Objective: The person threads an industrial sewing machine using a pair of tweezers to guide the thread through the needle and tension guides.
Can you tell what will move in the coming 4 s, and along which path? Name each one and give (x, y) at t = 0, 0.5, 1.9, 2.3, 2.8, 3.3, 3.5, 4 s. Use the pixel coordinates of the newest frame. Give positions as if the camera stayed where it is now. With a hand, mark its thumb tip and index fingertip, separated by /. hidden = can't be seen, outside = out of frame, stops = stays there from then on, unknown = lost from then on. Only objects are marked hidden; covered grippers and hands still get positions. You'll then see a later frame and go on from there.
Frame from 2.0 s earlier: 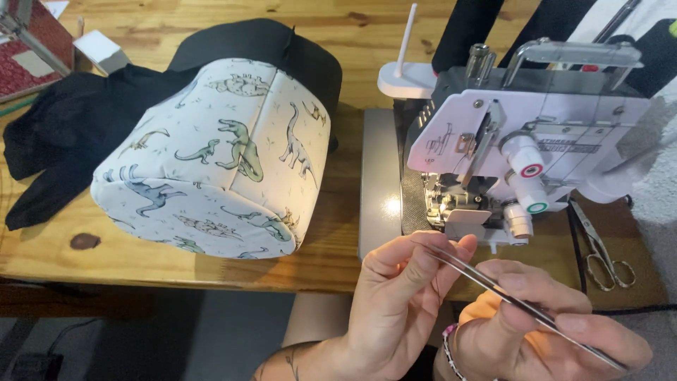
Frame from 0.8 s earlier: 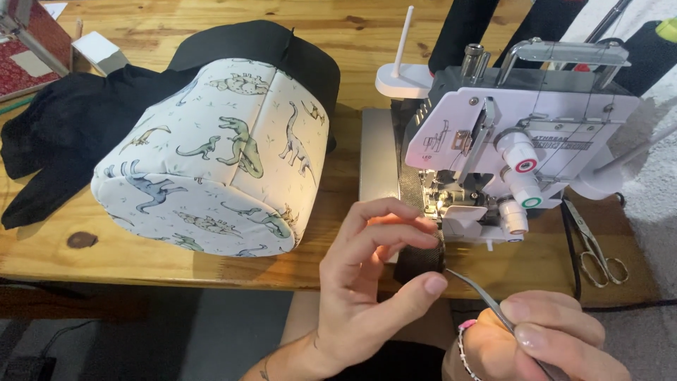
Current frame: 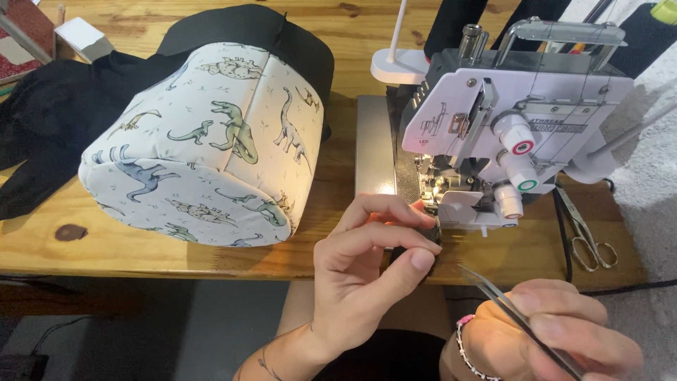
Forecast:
curved metal tweezers: (518, 319) (502, 318) (545, 270) (577, 308) (535, 245) (524, 254) stops
left hand: (428, 254)/(430, 248) (430, 261)/(437, 251) (427, 245)/(427, 254) (442, 259)/(439, 238) (456, 264)/(451, 242) (450, 268)/(443, 244) (448, 275)/(443, 246) (444, 285)/(441, 246)
right hand: (564, 367)/(556, 329) (531, 359)/(573, 369) (532, 261)/(574, 291) (635, 335)/(615, 334) (520, 240)/(554, 264) (513, 243)/(533, 258) (511, 241)/(526, 256) (511, 230)/(525, 261)

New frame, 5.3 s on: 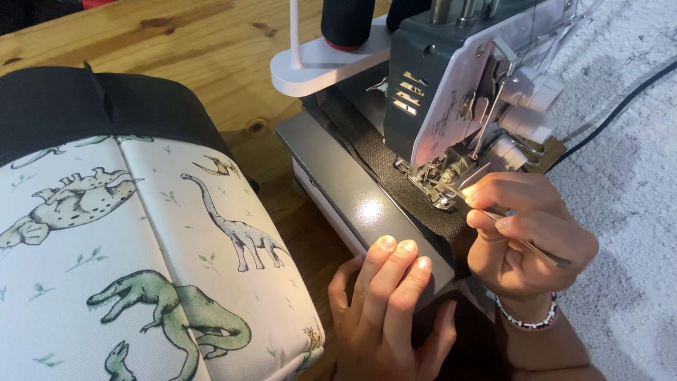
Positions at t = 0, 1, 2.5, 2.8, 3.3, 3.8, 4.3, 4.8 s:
right hand: (479, 212)/(512, 237) (484, 210)/(505, 231) (482, 211)/(504, 230) (483, 212)/(510, 232) (482, 216)/(514, 235) (480, 210)/(495, 230) (479, 212)/(501, 234) (478, 214)/(508, 237)

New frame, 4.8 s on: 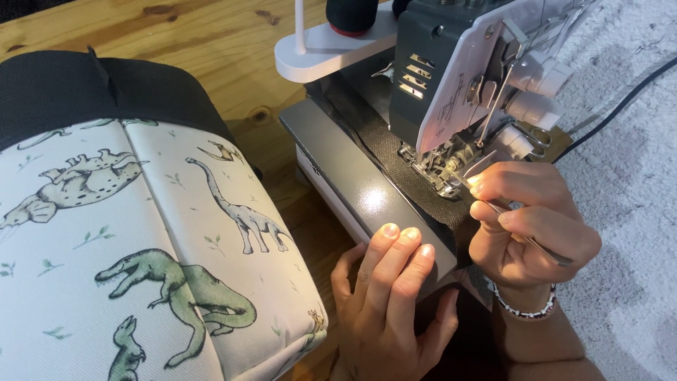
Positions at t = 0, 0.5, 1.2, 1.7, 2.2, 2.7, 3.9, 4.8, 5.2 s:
curved metal tweezers: (508, 216) (505, 218) (514, 225) (573, 247) (558, 234) (556, 226) (533, 218) stops
left hand: (455, 289)/(429, 253) (454, 288)/(429, 253) (474, 301)/(429, 255) (425, 173)/(402, 181) (421, 180)/(414, 195) (489, 290)/(461, 251) (477, 291)/(449, 261) stops
right hand: (485, 202)/(515, 227) (485, 201)/(500, 220) (498, 217)/(535, 231) (562, 247)/(602, 254) (550, 236)/(590, 247) (540, 225)/(583, 237) (522, 220)/(561, 232) (516, 222)/(562, 233) (517, 221)/(562, 233)

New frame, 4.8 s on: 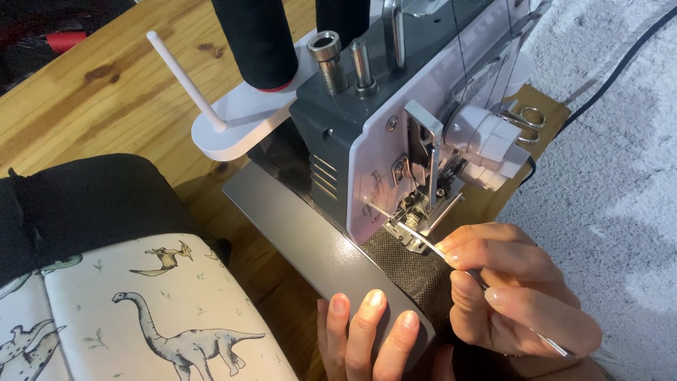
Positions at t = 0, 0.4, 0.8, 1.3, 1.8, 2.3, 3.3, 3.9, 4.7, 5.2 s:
right hand: (467, 282)/(514, 302) (469, 278)/(515, 299) (469, 278)/(514, 299) (471, 278)/(516, 296) (474, 281)/(516, 298) (470, 272)/(514, 293) (473, 277)/(518, 295) (472, 281)/(513, 296) (465, 268)/(492, 277) (466, 266)/(501, 282)

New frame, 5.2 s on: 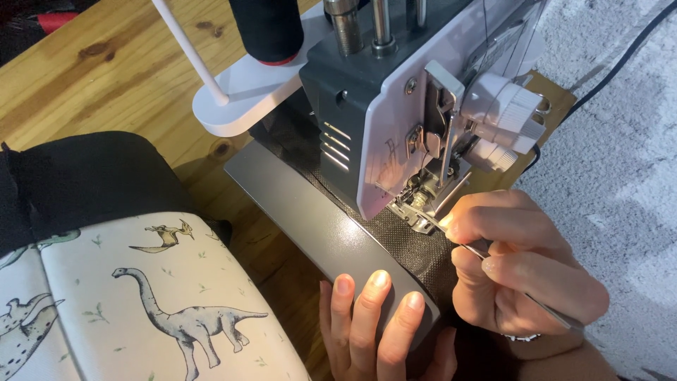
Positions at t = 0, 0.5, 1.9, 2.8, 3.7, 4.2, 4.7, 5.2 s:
curved metal tweezers: (488, 259) (489, 259) (487, 255) (482, 251) (470, 244) (480, 253) (597, 239) (550, 156)
left hand: (451, 327)/(415, 300) (451, 327)/(415, 300) (449, 329)/(416, 299) (449, 330)/(414, 299) (443, 321)/(411, 295) (438, 317)/(408, 290) (438, 307)/(417, 292) (524, 304)/(401, 239)
right hand: (473, 256)/(511, 271) (473, 255)/(510, 270) (471, 254)/(512, 266) (467, 248)/(505, 256) (454, 241)/(489, 253) (458, 250)/(493, 251) outside/(631, 230) (649, 192)/(613, 181)

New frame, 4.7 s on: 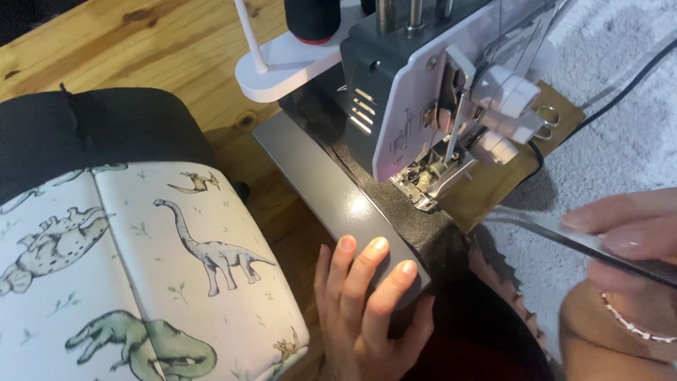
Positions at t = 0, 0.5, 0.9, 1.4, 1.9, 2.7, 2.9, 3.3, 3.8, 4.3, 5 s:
curved metal tweezers: (587, 246) (552, 158) (518, 171) (489, 175) (482, 172) (488, 170) (489, 172) (480, 169) stops
left hand: (426, 290)/(409, 271) (508, 291)/(401, 216) (498, 244)/(405, 186) (464, 241)/(393, 186) (444, 237)/(397, 185) (441, 234)/(396, 185) (439, 232)/(394, 183) (439, 231)/(396, 182) (441, 230)/(397, 184) (437, 228)/(395, 184) (428, 223)/(399, 188)
right hand: (662, 287)/(621, 240) (640, 202)/(607, 184) (570, 153)/(536, 176) (522, 182)/(509, 176) (522, 174)/(515, 173) (494, 191)/(537, 179) (525, 192)/(525, 185) (512, 176)/(549, 190) (488, 179)/(507, 188) (480, 188)/(536, 185) (484, 162)/(501, 182)

